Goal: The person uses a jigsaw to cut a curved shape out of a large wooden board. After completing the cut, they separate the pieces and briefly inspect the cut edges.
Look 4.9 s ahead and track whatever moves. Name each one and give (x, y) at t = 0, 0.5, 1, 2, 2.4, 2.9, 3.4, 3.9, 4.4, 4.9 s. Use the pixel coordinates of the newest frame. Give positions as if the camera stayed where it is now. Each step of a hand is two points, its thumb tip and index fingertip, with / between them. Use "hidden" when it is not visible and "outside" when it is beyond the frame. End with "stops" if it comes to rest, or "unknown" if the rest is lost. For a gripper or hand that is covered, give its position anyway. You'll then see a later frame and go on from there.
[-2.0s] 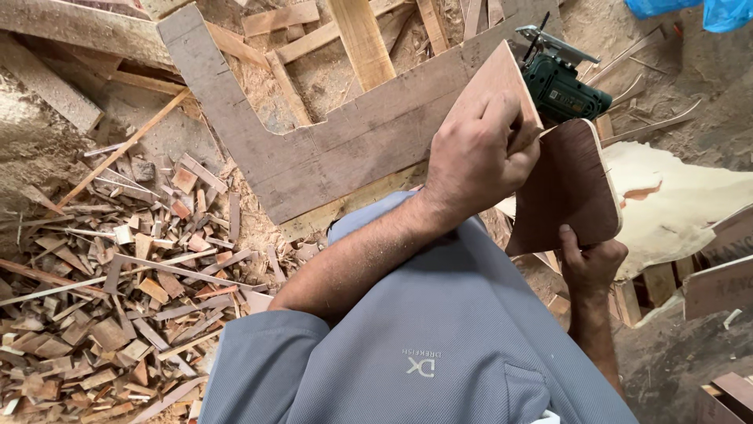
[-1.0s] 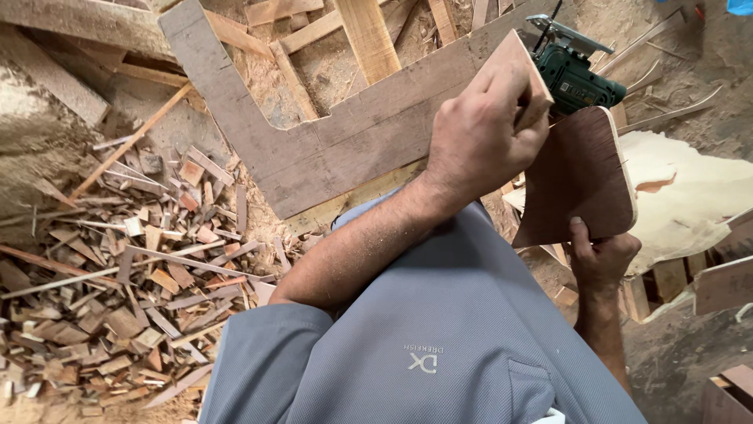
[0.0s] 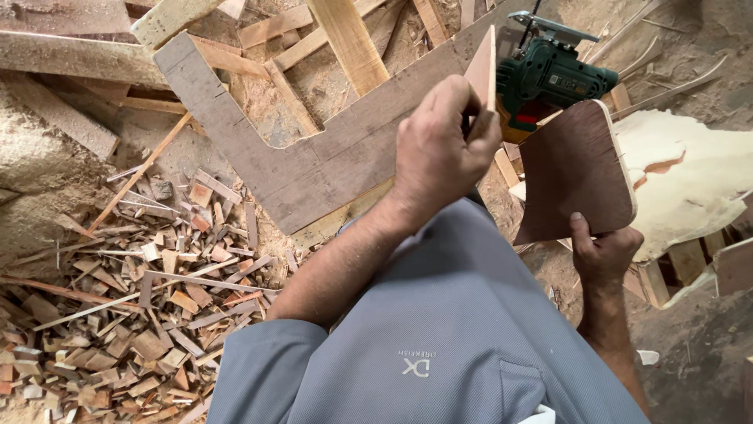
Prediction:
long plywood piece with convex curved end: (478, 88) (464, 101) (359, 142) (316, 166) (321, 161) (304, 171) stops
short plywood piece with rounded corners and concave edge: (576, 172) (578, 170) (603, 131) (443, 107) (443, 107) (416, 104) (421, 112) (422, 104) stops
left hand: (485, 109)/(471, 116) (452, 99)/(438, 110) (272, 157)/(271, 158) (372, 177)/(352, 150) (410, 200)/(405, 156) (390, 202)/(382, 162) (290, 192)/(223, 199) (285, 191)/(216, 201) (279, 190)/(211, 202) (279, 186)/(208, 197)
right hand: (577, 213)/(581, 216) (580, 212)/(582, 216) (602, 192)/(602, 187) (456, 142)/(457, 136) (451, 136)/(450, 149) (430, 135)/(435, 150) (439, 111)/(464, 61) (433, 107)/(457, 49) stops

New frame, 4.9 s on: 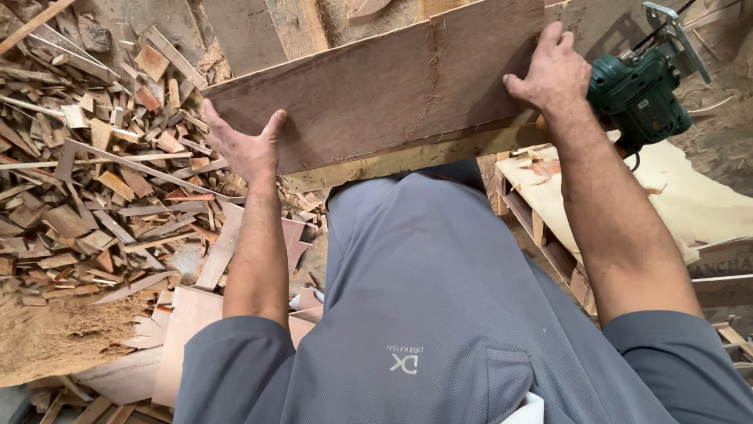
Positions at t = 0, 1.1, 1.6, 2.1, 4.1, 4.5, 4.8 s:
long plywood piece with convex curved end: (329, 99) (308, 107) (305, 107) (317, 102) (321, 103) (305, 86) (288, 84)
short plywood piece with rounded corners and concave edge: (488, 65) hidden hidden hidden (475, 65) (479, 74) (496, 106)
left hand: (290, 107)/(196, 94) (422, 54)/outside (417, 57)/(433, 10) (435, 54)/outside (409, 67)/(380, 3) (361, 32)/outside (341, 29)/outside

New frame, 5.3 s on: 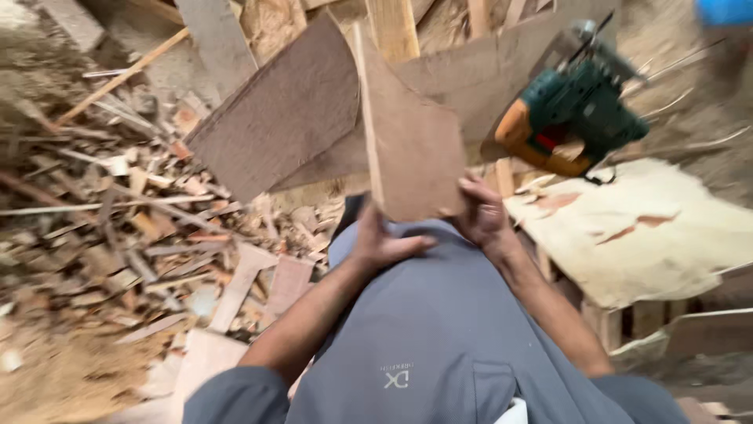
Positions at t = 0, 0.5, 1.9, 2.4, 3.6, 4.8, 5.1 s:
short plywood piece with rounded corners and concave edge: (412, 144) (422, 137) (465, 67) (470, 79) (445, 78) (472, 62) (451, 93)
left hand: (432, 240)/(408, 180) (426, 173)/(433, 145) (477, 84)/(478, 43) (476, 99)/(479, 56) (450, 111)/(451, 63) (492, 74)/(477, 54) (465, 114)/(458, 82)
right hand: (464, 185)/(454, 169) (466, 222)/(459, 224) (503, 221)/(496, 220) (494, 216)/(489, 215) (500, 220)/(495, 222) (542, 189)/(535, 194) (545, 184)/(538, 187)

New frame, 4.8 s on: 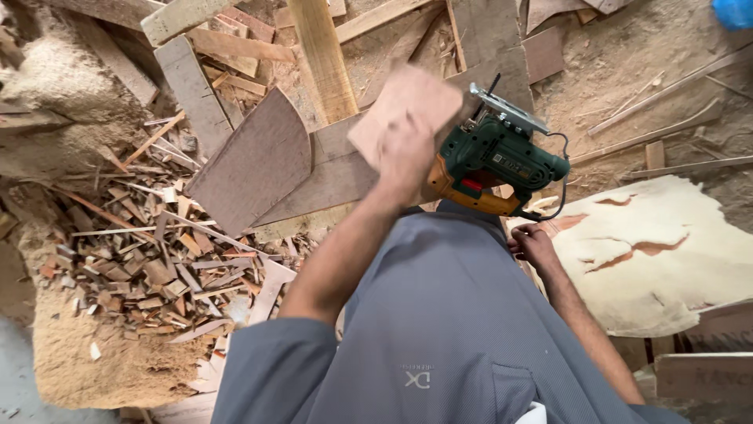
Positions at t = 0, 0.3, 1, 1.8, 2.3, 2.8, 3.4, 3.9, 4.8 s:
short plywood piece with rounded corners and concave edge: (406, 115) (386, 145) (343, 173) (330, 147) (404, 160) (331, 73) (397, 171) (385, 108) (384, 155)
left hand: (425, 125)/(412, 108) (401, 162)/(392, 135) (343, 190)/(338, 187) (302, 180)/(306, 163) (358, 191)/(372, 161) (298, 145)/(257, 127) (300, 151)/(262, 132) (300, 152)/(261, 133) (340, 134)/(328, 62)
right hand: (506, 221)/(504, 225) (510, 216)/(507, 218) (512, 222)/(509, 224) (515, 246)/(516, 243) (418, 196)/(419, 164) (349, 87)/(359, 89) (404, 200)/(415, 190) (388, 143)/(395, 141) (416, 195)/(419, 156)

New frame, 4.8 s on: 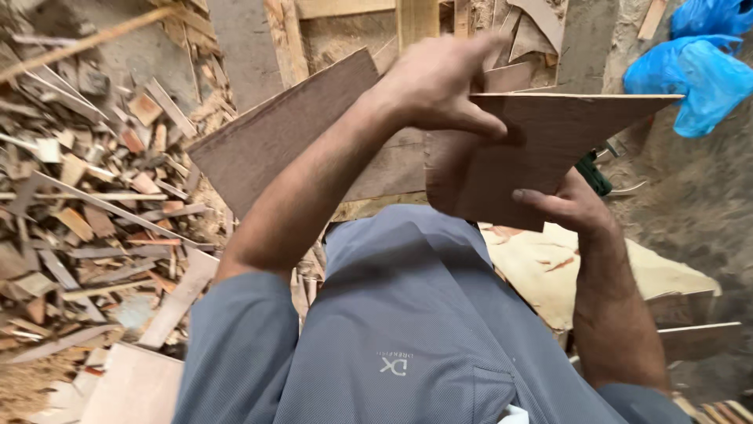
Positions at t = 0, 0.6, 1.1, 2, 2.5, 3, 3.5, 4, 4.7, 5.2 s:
short plywood piece with rounded corners and concave edge: (512, 153) (513, 52) (463, 144) (443, 159) (493, 61) (443, 168) (487, 94) (510, 80) (479, 86) (405, 190)
left hand: (492, 124)/(500, 45) (489, 78)/(502, 46) (436, 173)/(454, 152) (430, 185)/(438, 159) (468, 92)/(485, 56) (427, 189)/(437, 162) (464, 114)/(482, 89) (490, 97)/(505, 72) (462, 116)/(468, 88) (393, 235)/(392, 200)
right hand: (522, 197)/(518, 159) (529, 221)/(531, 208) (529, 210)/(527, 197) (533, 220)/(529, 211) (540, 223)/(537, 211) (536, 227)/(534, 217) (551, 228)/(549, 216) (543, 223)/(540, 211) (542, 226)/(541, 218) (539, 222)/(537, 211)

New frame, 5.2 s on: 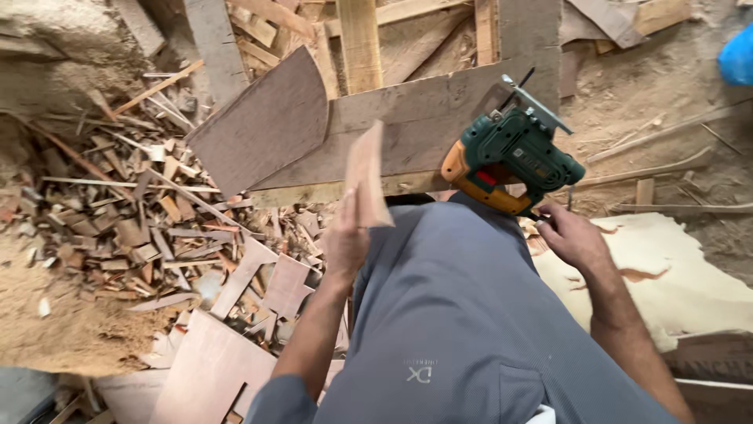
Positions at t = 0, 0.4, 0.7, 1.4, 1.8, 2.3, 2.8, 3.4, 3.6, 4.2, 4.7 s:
long plywood piece with convex curved end: (264, 124) (264, 124) (264, 124) (264, 124) (264, 124) (264, 124) (264, 124) (290, 126) (269, 123) (262, 161) (295, 198)
short plywood piece with rounded corners and concave edge: (367, 177) (345, 149) (357, 150) (335, 120) (430, 55) (393, 157) (417, 146) (406, 155) (404, 152) (398, 140) (398, 140)
left hand: (354, 220)/(351, 186) (328, 187)/(338, 173) (326, 182)/(339, 166) (312, 138)/(320, 122) (414, 74)/(415, 48) (371, 189)/(381, 159) (406, 189)/(417, 156) (223, 132)/(196, 140) (194, 126)/(200, 121) (281, 212)/(282, 198) (332, 259)/(330, 238)
right hand: (538, 222)/(542, 211) (503, 184)/(495, 171) (483, 168)/(463, 164) (445, 177)/(436, 172) (456, 231)/(452, 226) (457, 216)/(455, 209) (423, 180)/(425, 167) (420, 181)/(417, 192) (417, 176)/(419, 198) (356, 179)/(356, 185) (316, 198)/(328, 200)

